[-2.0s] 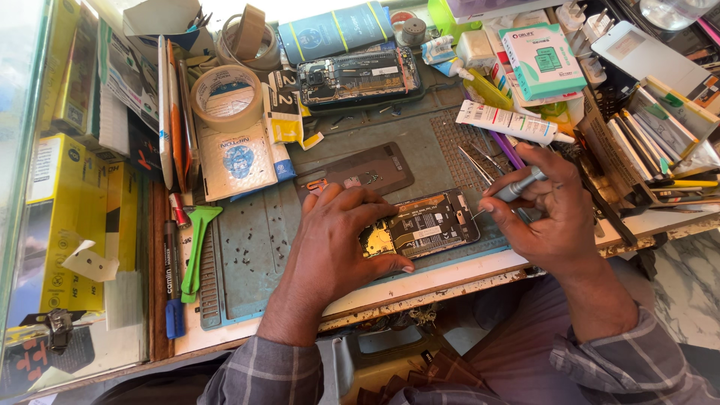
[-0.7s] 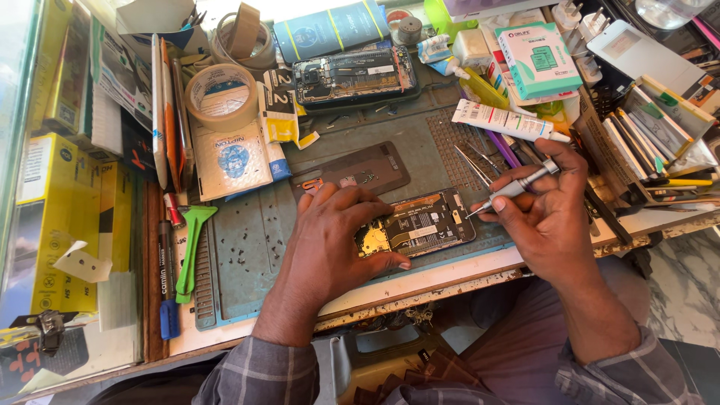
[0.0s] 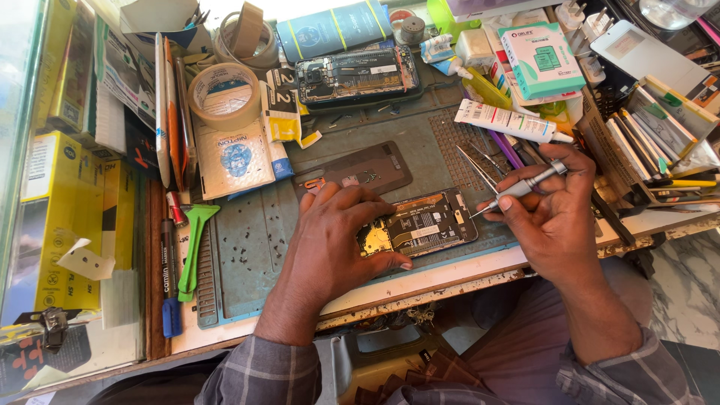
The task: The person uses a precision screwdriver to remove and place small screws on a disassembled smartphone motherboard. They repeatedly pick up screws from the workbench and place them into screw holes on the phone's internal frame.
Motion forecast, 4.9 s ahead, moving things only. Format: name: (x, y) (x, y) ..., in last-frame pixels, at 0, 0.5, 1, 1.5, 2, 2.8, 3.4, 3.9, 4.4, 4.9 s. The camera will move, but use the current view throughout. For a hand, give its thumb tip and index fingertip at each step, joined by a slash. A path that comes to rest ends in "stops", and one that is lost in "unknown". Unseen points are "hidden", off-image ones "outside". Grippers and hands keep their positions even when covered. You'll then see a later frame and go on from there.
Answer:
silver precision screwdriver: (521, 188) (519, 189) (520, 189) (520, 189) (518, 188) (502, 198) (504, 191) (499, 195) (490, 155) (416, 146)
left hand: (410, 271)/(389, 210) (410, 270)/(390, 209) (409, 270)/(389, 210) (410, 270)/(388, 210) (409, 270)/(387, 210) (407, 269)/(388, 210) (410, 269)/(391, 209) (411, 268)/(393, 208) (373, 209)/(359, 196) (353, 206)/(353, 192)
right hand: (506, 200)/(543, 149) (503, 200)/(540, 149) (505, 199)/(542, 150) (505, 198)/(543, 150) (499, 201)/(539, 151) (479, 214)/(492, 161) (491, 210)/(501, 152) (491, 215)/(498, 156) (468, 168)/(495, 121) (407, 160)/(419, 123)

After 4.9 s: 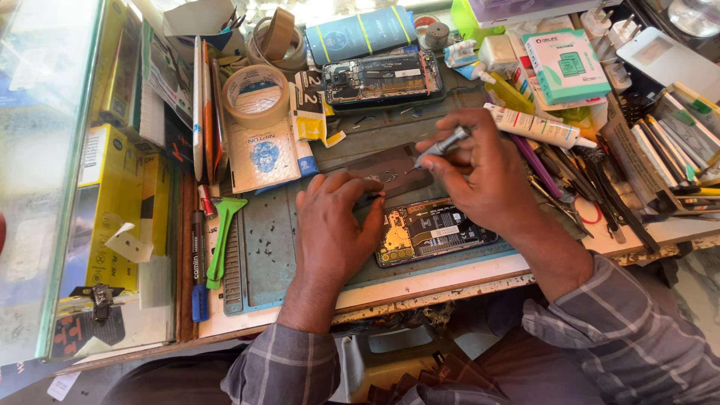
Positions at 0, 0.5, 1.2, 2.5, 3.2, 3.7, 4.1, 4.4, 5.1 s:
silver precision screwdriver: (440, 147) (433, 165) (434, 166) (521, 180) (508, 186) (501, 188) (510, 192) (502, 182) (505, 184)
left hand: (377, 203)/(377, 189) (392, 211)/(391, 200) (389, 208)/(388, 199) (428, 259)/(408, 207) stops
right hand: (430, 160)/(444, 125) (428, 174)/(442, 134) (429, 179)/(446, 140) (505, 196)/(530, 145) (491, 201)/(511, 156) (488, 210)/(499, 156) (482, 207)/(493, 156) (488, 203)/(501, 146) (493, 203)/(507, 145)

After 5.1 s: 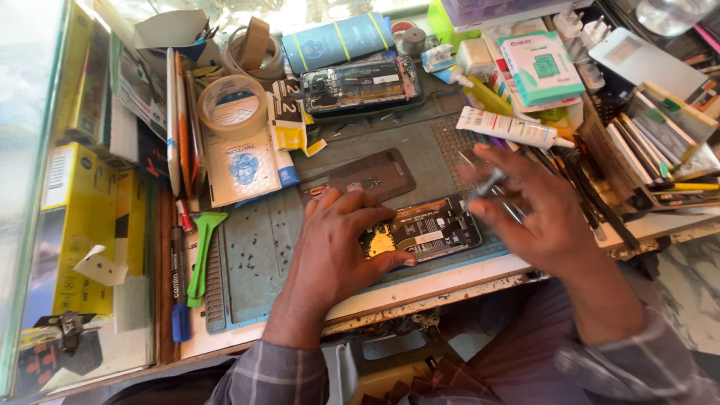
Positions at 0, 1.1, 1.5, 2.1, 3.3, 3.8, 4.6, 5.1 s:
silver precision screwdriver: (485, 187) (408, 144) (386, 153) (386, 168) (430, 149) (491, 169) (480, 165) (480, 165)
left hand: (410, 266)/(389, 217) (353, 203)/(352, 192) (356, 206)/(352, 191) (359, 202)/(353, 195) (389, 220)/(371, 188) (418, 275)/(393, 222) (419, 271)/(395, 218) (418, 269)/(395, 216)
right hand: (475, 206)/(485, 149) (403, 155)/(399, 111) (381, 167)/(372, 121) (387, 179)/(378, 135) (424, 163)/(429, 106) (479, 180)/(492, 135) (469, 189)/(471, 131) (466, 185)/(467, 129)

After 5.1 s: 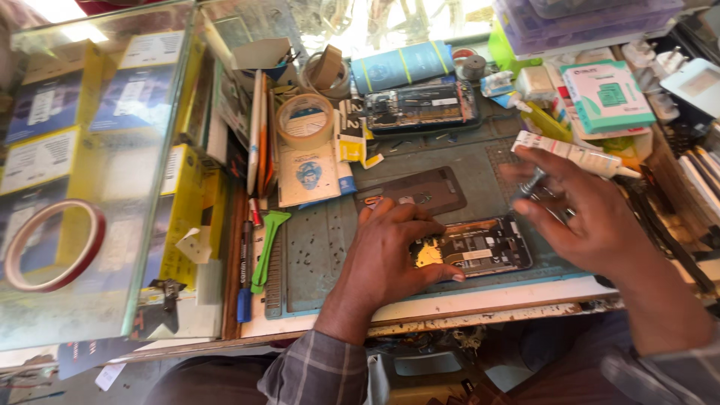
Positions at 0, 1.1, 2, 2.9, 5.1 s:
left hand: (459, 282)/(440, 231) (461, 278)/(442, 231) (414, 223)/(402, 197) (418, 213)/(403, 195) (410, 189)/(399, 181)
right hand: (511, 206)/(516, 153) (519, 206)/(519, 155) (508, 216)/(513, 157) (386, 204)/(380, 151) unknown

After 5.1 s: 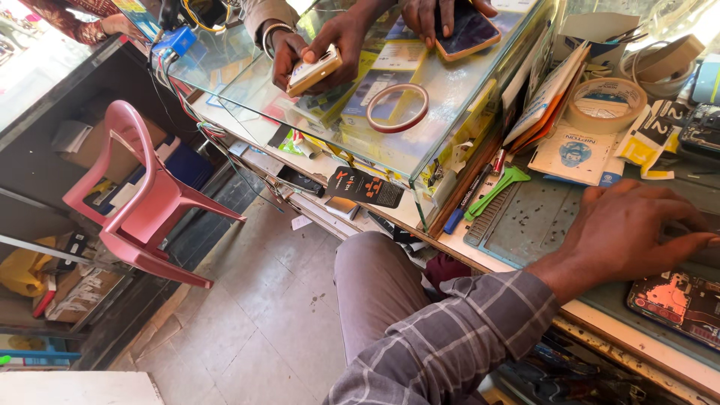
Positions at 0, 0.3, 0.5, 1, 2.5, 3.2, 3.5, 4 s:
silver precision screwdriver: hidden hidden hidden (698, 198) outside outside outside outside
left hand: (707, 248)/(690, 233) (713, 250)/(701, 237) (709, 255)/(699, 241) (625, 232)/(636, 222) (702, 260)/outside outside outside outside

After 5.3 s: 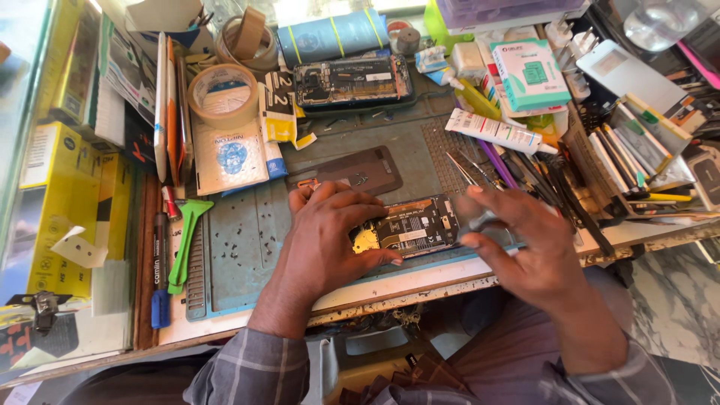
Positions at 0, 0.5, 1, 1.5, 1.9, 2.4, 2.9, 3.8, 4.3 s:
silver precision screwdriver: (483, 222) (482, 226) (486, 222) (490, 224) (487, 222) (451, 151) (374, 141) (376, 150) (380, 145)
left hand: (402, 264)/(385, 212) (400, 266)/(385, 212) (403, 265)/(386, 211) (402, 264)/(386, 210) (404, 264)/(387, 211) (375, 214)/(359, 198) (351, 207)/(347, 199) (346, 200)/(342, 189) (340, 187)/(339, 186)
right hand: (466, 241)/(479, 188) (469, 243)/(480, 192) (481, 237)/(489, 184) (473, 237)/(481, 184) (473, 238)/(481, 183) (432, 174)/(448, 113) (368, 157)/(370, 104) (367, 169)/(374, 106) (375, 163)/(390, 110)

